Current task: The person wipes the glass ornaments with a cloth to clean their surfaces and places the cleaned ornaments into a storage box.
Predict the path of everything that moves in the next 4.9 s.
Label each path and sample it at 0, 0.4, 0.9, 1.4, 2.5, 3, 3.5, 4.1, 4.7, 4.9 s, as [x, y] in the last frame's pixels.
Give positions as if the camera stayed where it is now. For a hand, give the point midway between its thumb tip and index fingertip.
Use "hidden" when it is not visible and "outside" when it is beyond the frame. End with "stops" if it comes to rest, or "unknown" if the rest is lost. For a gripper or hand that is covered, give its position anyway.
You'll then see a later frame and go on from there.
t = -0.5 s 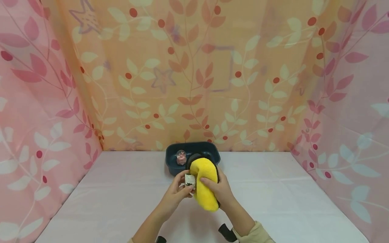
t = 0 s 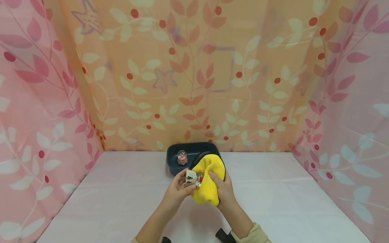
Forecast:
snow globe with white base: [194, 178] [193, 177] [186, 180] [184, 187] [190, 185] [191, 181] [192, 178] [190, 175] stops
right hand: [212, 168] [213, 169] [215, 170] [214, 170] [199, 172] [201, 170] [210, 166] [202, 168] stops

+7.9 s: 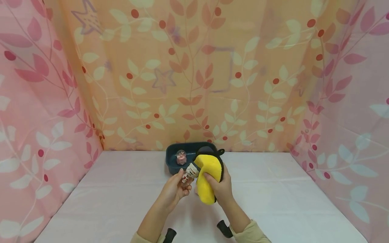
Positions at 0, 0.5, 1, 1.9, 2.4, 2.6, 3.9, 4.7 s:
yellow cloth with black trim: [208, 176] [201, 178] [205, 177] [206, 180] stops
snow globe with white base: [190, 174] [190, 175] [191, 176] [190, 176] [188, 180] [189, 178] [187, 183] [188, 179]
left hand: [186, 172] [189, 173] [189, 176] [191, 178] [190, 179] [189, 177] [185, 178] [183, 174]
right hand: [207, 169] [197, 171] [204, 170] [204, 173] [200, 173] [202, 173] [199, 172] [203, 172]

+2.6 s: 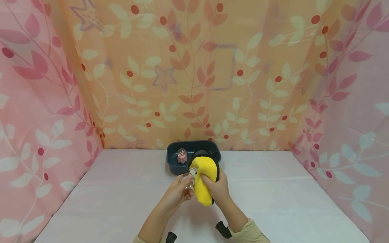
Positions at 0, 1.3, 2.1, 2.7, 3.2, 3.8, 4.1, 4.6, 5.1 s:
yellow cloth with black trim: [204, 178] [202, 179] [204, 179] [204, 179] [208, 175] [206, 178] [217, 176] [229, 177] [232, 182]
snow globe with white base: [190, 178] [188, 183] [190, 179] [192, 177] [192, 176] [192, 175] [196, 170] [195, 158] [196, 155]
left hand: [190, 177] [186, 178] [184, 173] [189, 172] [187, 172] [188, 170] [192, 167] [193, 152] [195, 151]
right hand: [203, 172] [200, 171] [204, 171] [204, 170] [208, 166] [207, 169] [218, 167] [232, 169] [236, 173]

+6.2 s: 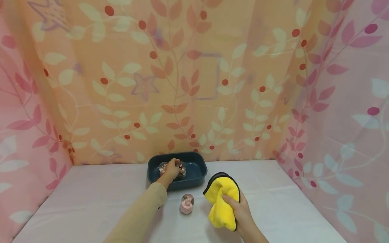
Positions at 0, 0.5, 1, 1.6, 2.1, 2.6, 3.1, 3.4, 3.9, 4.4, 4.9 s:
snow globe with pink base: [187, 204] [187, 204] [187, 204] [187, 204] [187, 204] [187, 204] [187, 203] [187, 203] [182, 198] [179, 198] [178, 197]
left hand: [181, 167] [176, 163] [171, 163] [173, 180] [179, 201] [184, 205] [186, 207] [187, 207] [182, 204] [179, 201] [178, 201]

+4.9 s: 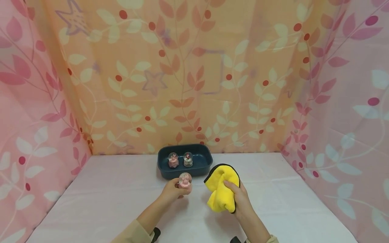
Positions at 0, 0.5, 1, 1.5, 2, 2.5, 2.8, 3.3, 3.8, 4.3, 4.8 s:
yellow cloth with black trim: [222, 188] [222, 181] [215, 176] [208, 180] [204, 187] [208, 183] [210, 184] [206, 187] [207, 186] [207, 187] [214, 181]
snow globe with pink base: [185, 182] [186, 180] [188, 180] [192, 183] [190, 184] [194, 182] [195, 183] [192, 185] [196, 184] stops
left hand: [185, 187] [187, 185] [190, 182] [196, 187] [193, 187] [195, 182] [193, 182] [190, 180] [193, 180] [194, 183] [190, 180]
right hand: [226, 179] [226, 171] [216, 167] [205, 172] [198, 182] [208, 174] [211, 174] [203, 184] [205, 180] [206, 177] [216, 171]

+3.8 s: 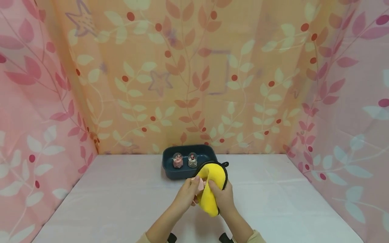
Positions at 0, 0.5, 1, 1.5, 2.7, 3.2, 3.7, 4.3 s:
yellow cloth with black trim: [211, 187] [211, 187] [219, 181] [207, 186] [213, 185] [218, 179] [209, 186] [212, 184]
right hand: [209, 180] [211, 178] [220, 171] [203, 182] [212, 178] [219, 173] [205, 183] [210, 178]

